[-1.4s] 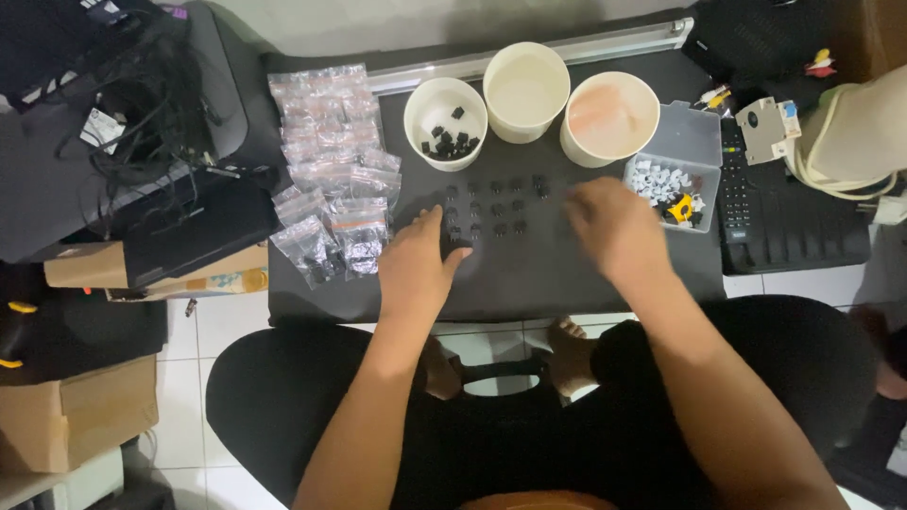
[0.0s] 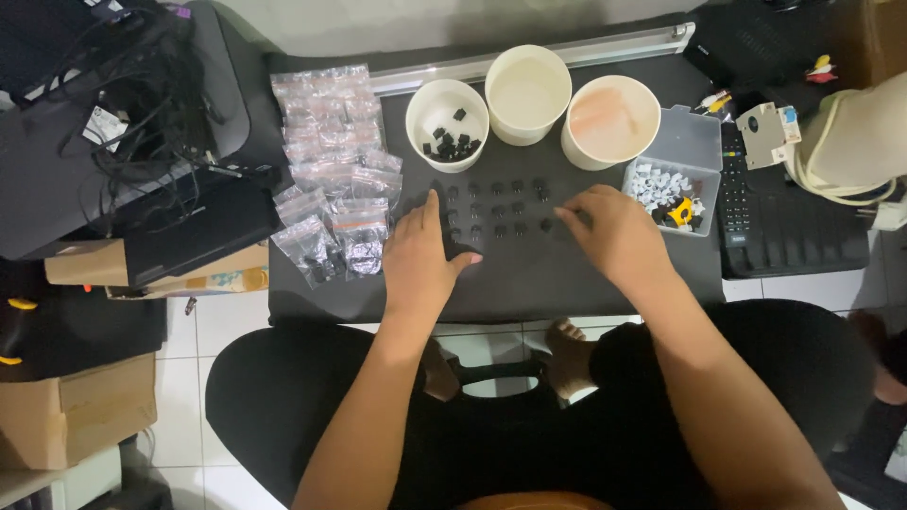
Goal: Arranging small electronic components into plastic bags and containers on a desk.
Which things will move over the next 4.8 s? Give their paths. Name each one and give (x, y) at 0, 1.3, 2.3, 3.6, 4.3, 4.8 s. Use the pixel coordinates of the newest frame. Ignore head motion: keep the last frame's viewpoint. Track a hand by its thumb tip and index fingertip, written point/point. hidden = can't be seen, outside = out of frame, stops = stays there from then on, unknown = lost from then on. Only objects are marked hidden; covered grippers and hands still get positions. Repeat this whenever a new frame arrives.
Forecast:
right hand: (567, 213)/(568, 212) (552, 191)/(554, 188) (599, 224)/(596, 209) (583, 236)/(593, 215) (575, 252)/(566, 248) (557, 246)/(550, 234)

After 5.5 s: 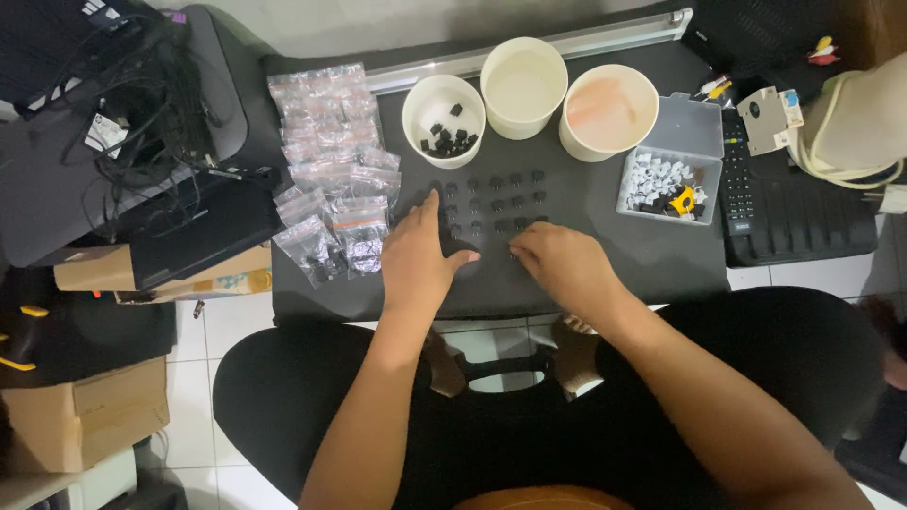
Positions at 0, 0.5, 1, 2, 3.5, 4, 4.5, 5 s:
small black component: (514, 248) (513, 252) (495, 254) (465, 256) (453, 256) stops
small black component: hidden hidden (533, 262) (527, 248) (531, 255) (532, 252) (510, 253) (506, 251)
left hand: (471, 255)/(431, 194) (466, 258)/(438, 202) (501, 268)/(496, 246) (475, 265)/(469, 257) (458, 264)/(454, 253) stops
right hand: (519, 253)/(515, 247) (521, 258)/(518, 251) (536, 275)/(531, 252) (532, 251)/(533, 244) (535, 264)/(533, 246) (536, 257)/(533, 246) (507, 260)/(507, 248) (508, 261)/(504, 244)

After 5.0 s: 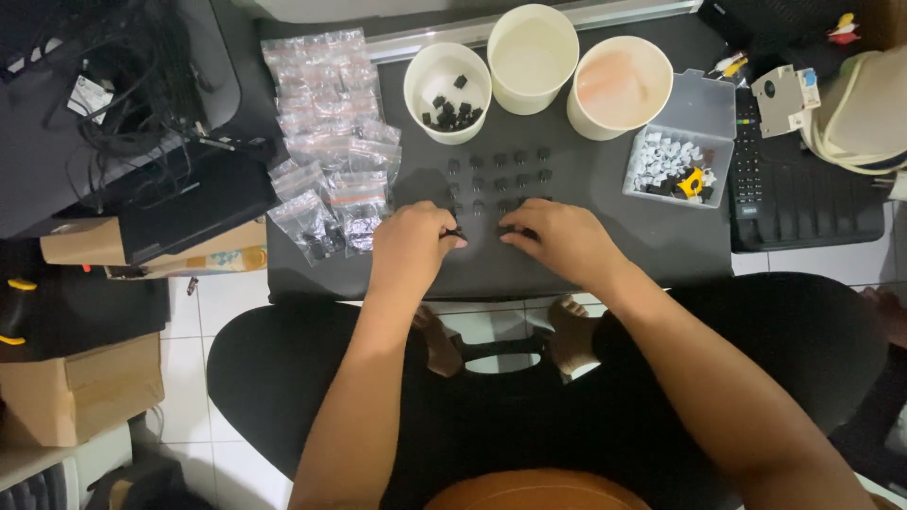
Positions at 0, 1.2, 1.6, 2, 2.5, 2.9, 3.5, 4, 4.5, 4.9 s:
white paper cup of black components: (448, 92) (448, 92) (448, 92) (448, 92) (448, 92) (448, 92) (448, 92) (448, 92) (446, 96) (501, 121)
small black component: (509, 229) (484, 232) stops
left hand: (455, 242)/(452, 229) (449, 244)/(450, 229) (452, 243)/(453, 228) (452, 243)/(453, 227) (452, 241)/(453, 230) (456, 240)/(453, 226) (464, 179)/(448, 181) (427, 130)/(400, 121) (425, 131)/(407, 116) (473, 172)/(456, 159)
right hand: (510, 240)/(507, 223) (494, 242)/(494, 233) (488, 237)/(488, 230) (488, 235)/(488, 227) (488, 235)/(486, 227) (490, 235)/(488, 226) (506, 195)/(507, 189) (490, 120)/(496, 145) (478, 127)/(487, 140) (537, 157)/(546, 171)

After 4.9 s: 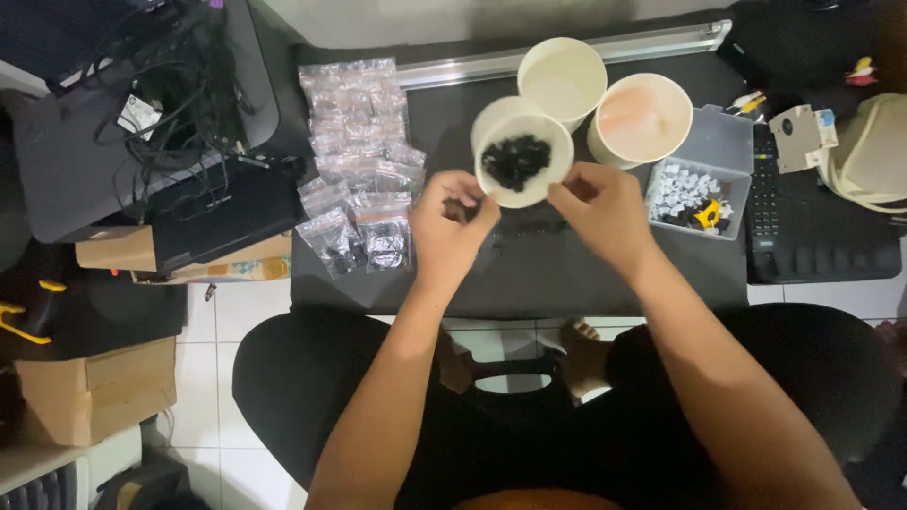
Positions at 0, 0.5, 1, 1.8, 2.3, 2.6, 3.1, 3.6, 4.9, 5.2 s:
white paper cup of black components: (522, 152) (587, 189) (597, 200) (603, 212) (605, 212) (598, 207) (599, 207) (590, 198) (460, 121) (461, 113)
left hand: (493, 199)/(477, 187) (581, 241)/(566, 239) (592, 254)/(585, 251) (587, 264)/(588, 264) (589, 260)/(587, 266) (589, 256)/(586, 258) (583, 257)/(583, 260) (598, 251)/(589, 251) (458, 155)/(446, 159) (454, 147)/(444, 153)
right hand: (555, 186)/(563, 200) (638, 196)/(638, 199) (652, 202)/(640, 192) (662, 202)/(644, 202) (660, 202)/(643, 200) (645, 201)/(634, 191) (646, 198)/(637, 186) (650, 183)/(633, 172) (621, 173)/(617, 159) (634, 212)/(622, 200)

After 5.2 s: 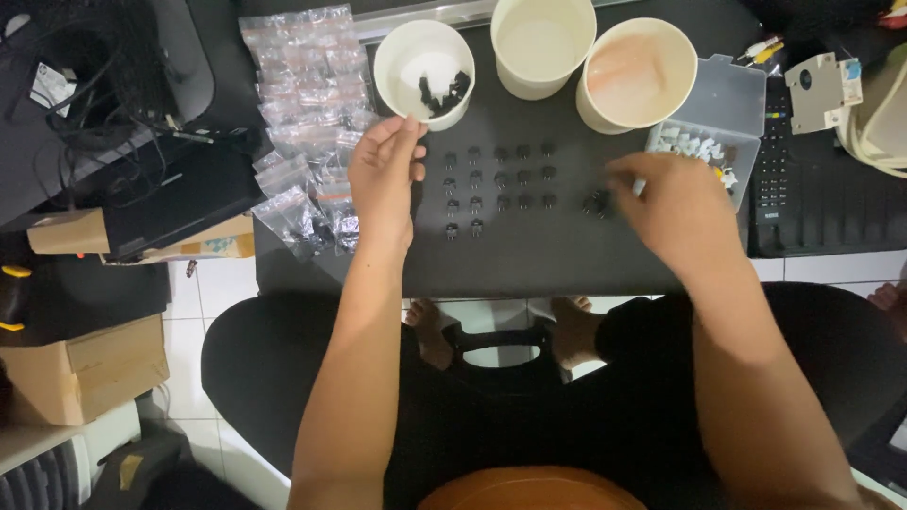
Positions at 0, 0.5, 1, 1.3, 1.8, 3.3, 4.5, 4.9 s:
small black component: (601, 198) (598, 198) (530, 229) (498, 230) (509, 232) (498, 225) stops
left hand: (416, 117)/(407, 123) (419, 146)/(413, 145) (430, 164)/(426, 162) (434, 167)/(431, 166) (458, 179)/(454, 178) (466, 185)/(464, 187) (485, 183)/(484, 180) (487, 189)/(483, 187)
right hand: (624, 187)/(611, 173) (610, 206)/(599, 195) (529, 232)/(525, 223) (500, 234)/(500, 223) (518, 239)/(518, 225) (505, 182)/(508, 176) (602, 168)/(606, 161) (598, 215)/(598, 203)

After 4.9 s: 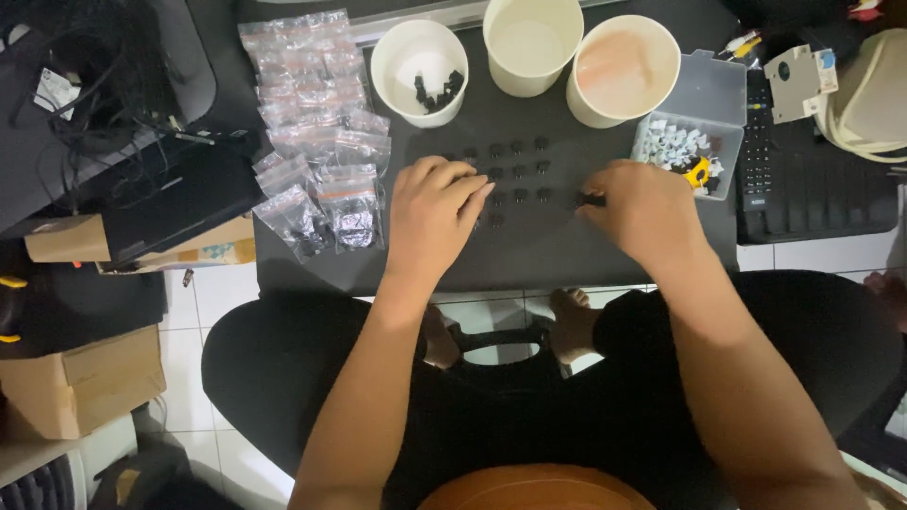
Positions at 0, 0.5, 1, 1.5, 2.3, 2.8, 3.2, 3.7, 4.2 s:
small black component: (582, 201) (545, 223) (532, 221) (522, 219) stops
small black component: (600, 203) (600, 203) (600, 203) (600, 203) (600, 203) (578, 213) (554, 217) (544, 216) (543, 216)
left hand: (486, 181)/(483, 179) (487, 199)/(484, 196) (498, 223)/(493, 214) stops
right hand: (594, 205)/(594, 195) (555, 227)/(553, 211) (539, 228)/(538, 214) (532, 221)/(532, 213) (630, 204)/(608, 196) (592, 214)/(587, 207) (567, 216)/(563, 207) (556, 215)/(550, 207) (554, 215)/(553, 206)

